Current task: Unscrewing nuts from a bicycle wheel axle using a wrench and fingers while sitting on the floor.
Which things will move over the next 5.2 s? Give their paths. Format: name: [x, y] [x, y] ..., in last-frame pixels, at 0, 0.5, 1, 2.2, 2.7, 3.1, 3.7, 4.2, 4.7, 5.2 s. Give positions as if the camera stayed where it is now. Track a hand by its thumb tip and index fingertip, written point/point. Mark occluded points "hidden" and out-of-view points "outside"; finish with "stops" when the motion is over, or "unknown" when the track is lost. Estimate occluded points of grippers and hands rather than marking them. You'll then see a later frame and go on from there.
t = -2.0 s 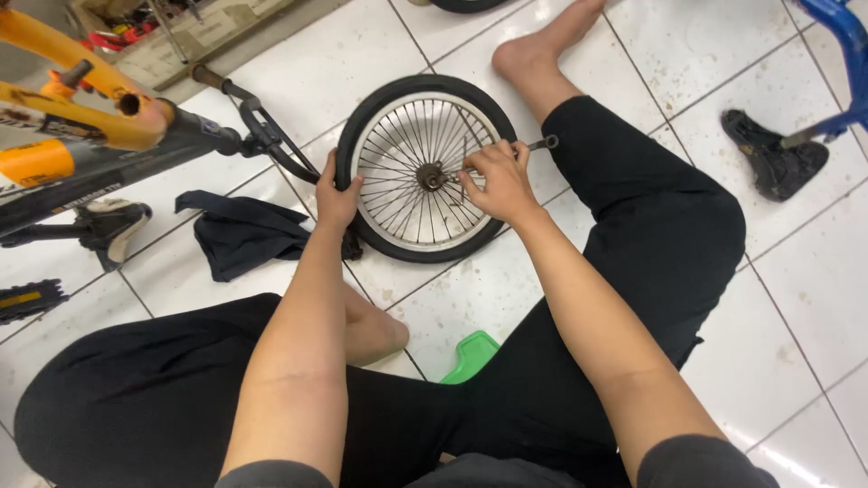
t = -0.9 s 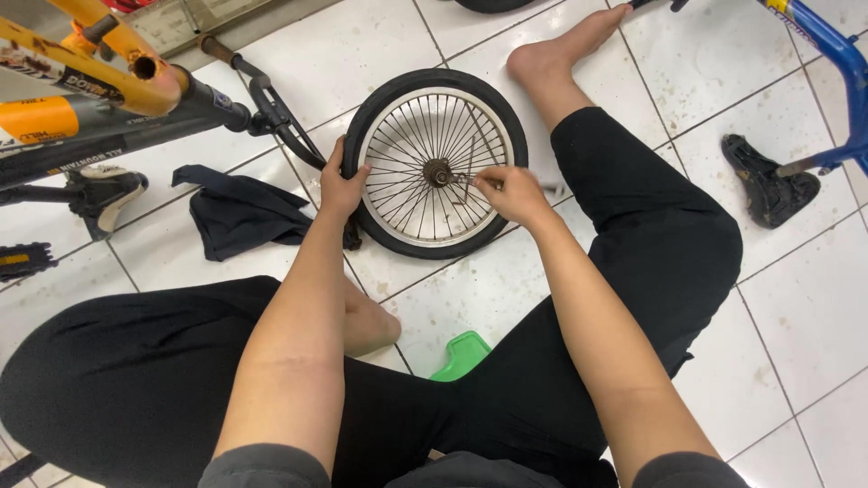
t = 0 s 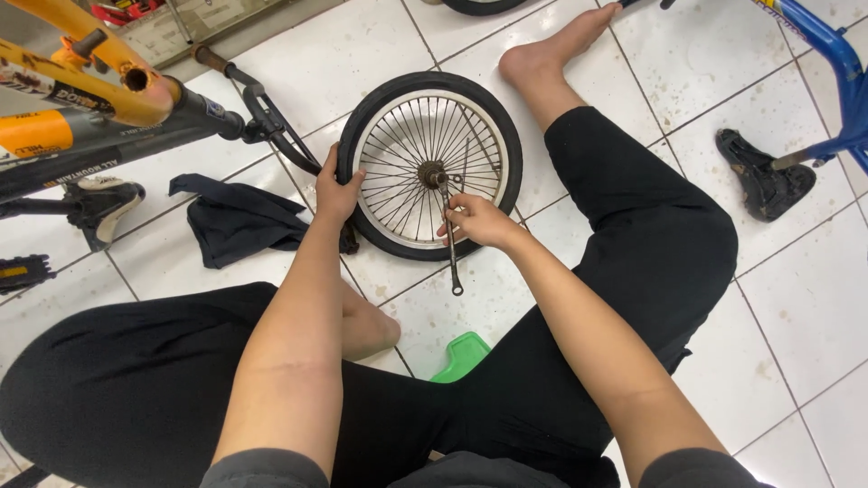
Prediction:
metal combination wrench: [449, 233] [450, 230] [491, 172] [470, 226] [496, 164] [465, 220] [436, 236] [454, 228] [455, 228] [499, 176]
right hand: [449, 213]/[443, 213] [446, 213]/[442, 212] [478, 171]/[477, 169] [456, 210]/[455, 207] [478, 161]/[476, 159] [460, 199]/[456, 198] [433, 217]/[434, 216] [447, 212]/[445, 214] [448, 207]/[443, 218] [470, 178]/[474, 179]

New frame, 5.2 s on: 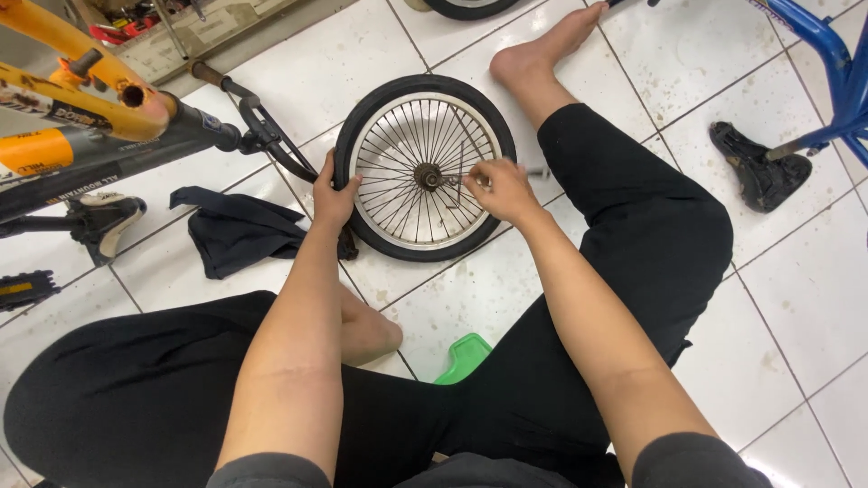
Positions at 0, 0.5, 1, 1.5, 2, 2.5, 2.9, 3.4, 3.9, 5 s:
metal combination wrench: [494, 176] [487, 173] [443, 235] [461, 226] [484, 198] [490, 164] [448, 230] [440, 235] [454, 231] [467, 215]
right hand: [465, 180]/[469, 181] [471, 167]/[469, 169] [439, 213]/[434, 223] [451, 209]/[447, 218] [464, 192]/[460, 199] [478, 157]/[473, 162] [447, 208]/[443, 216] [440, 213]/[436, 218] [447, 212]/[442, 219] [461, 203]/[453, 208]

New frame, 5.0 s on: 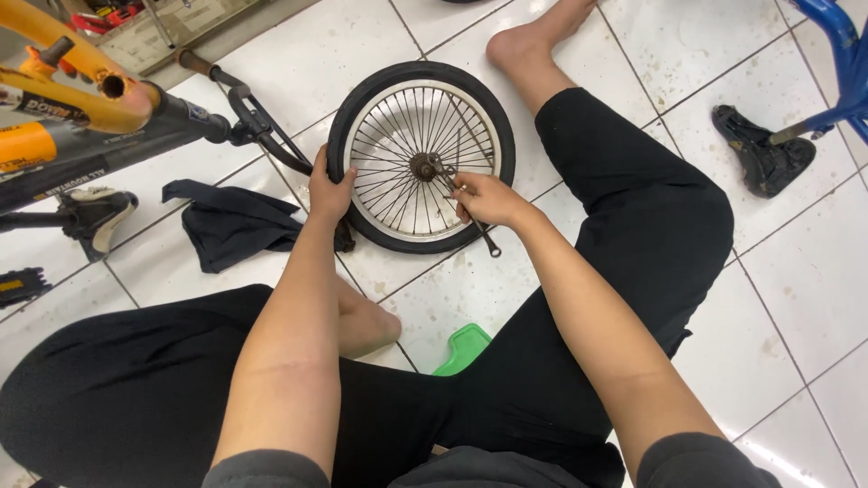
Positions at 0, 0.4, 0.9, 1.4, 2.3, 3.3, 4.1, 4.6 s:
metal combination wrench: [464, 206] [460, 217] [466, 205] [469, 188] [475, 122] [485, 183] [491, 180] [475, 139]
left hand: [352, 163]/[325, 143] [358, 167]/[342, 126] [418, 154]/[419, 150] [419, 160]/[419, 156] [420, 177]/[426, 171] [438, 166]/[439, 148] [436, 170]/[438, 154] [421, 178]/[422, 152]
right hand: [457, 193]/[450, 199] [452, 204]/[446, 210] [451, 194]/[445, 194] [453, 182]/[450, 189] [447, 144]/[460, 140] [469, 175]/[478, 191] [468, 171]/[473, 188] [445, 154]/[458, 156]

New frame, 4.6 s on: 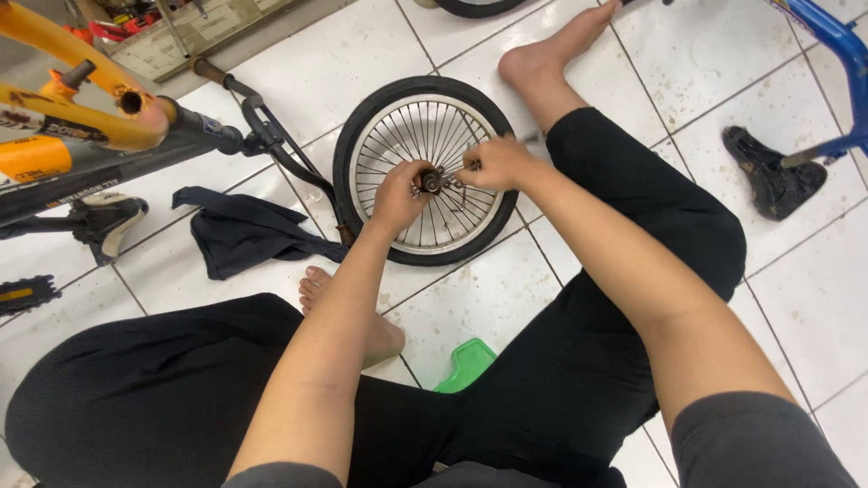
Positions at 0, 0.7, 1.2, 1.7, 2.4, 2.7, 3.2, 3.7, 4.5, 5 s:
metal combination wrench: [486, 160] [487, 192] [484, 210] [492, 183] [475, 172] [469, 227] [446, 239] [449, 237] [482, 134] [469, 225]
right hand: [455, 174]/[468, 175] [454, 190]/[460, 194] [459, 195]/[462, 211] [457, 186]/[468, 188] [452, 168]/[456, 180] [459, 219]/[457, 222] [442, 226]/[437, 229] [443, 225]/[440, 227] [458, 143]/[470, 159] [461, 212]/[454, 211]

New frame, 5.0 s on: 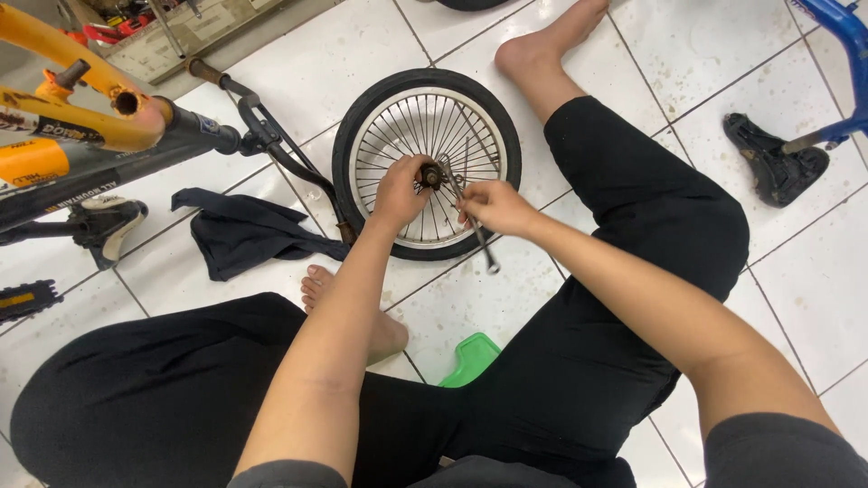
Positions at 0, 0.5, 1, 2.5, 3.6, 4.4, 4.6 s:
metal combination wrench: [471, 218] [453, 234] [462, 225] [460, 231] [481, 129] [466, 230] [460, 232]
right hand: [462, 206]/[455, 205] [449, 224]/[442, 225] [454, 216]/[453, 213] [457, 216]/[452, 220] [467, 145]/[467, 143] [457, 216]/[456, 212] [454, 218]/[449, 222]

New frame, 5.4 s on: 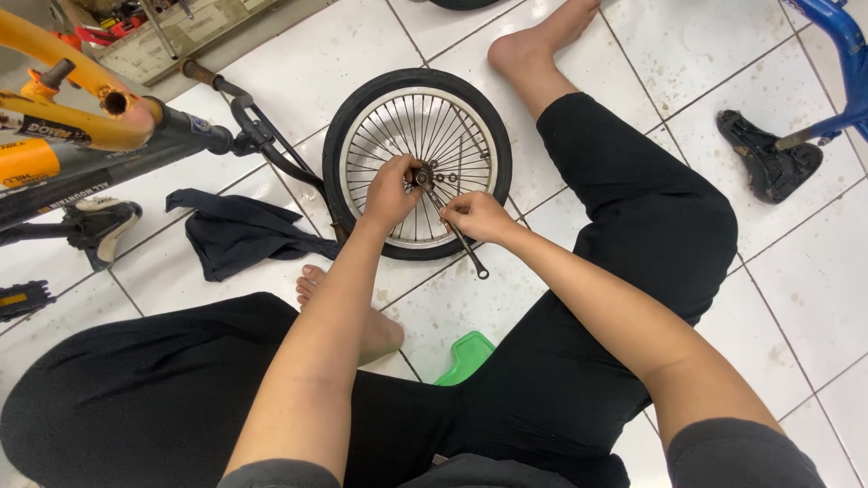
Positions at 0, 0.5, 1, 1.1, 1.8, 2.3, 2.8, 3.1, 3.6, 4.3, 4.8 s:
metal combination wrench: [454, 226] [483, 151] [442, 107] [450, 107] [474, 183] [453, 235] [444, 234] [446, 234] [489, 176] [461, 223] [450, 235]
right hand: [446, 209]/[441, 219] [467, 161]/[465, 156] [441, 147]/[441, 137] [446, 143]/[446, 138] [449, 173]/[449, 178] [450, 222]/[444, 230] [443, 217]/[436, 225] [441, 216]/[436, 224] [465, 182]/[466, 185] [450, 206]/[448, 217] [445, 218]/[439, 228]

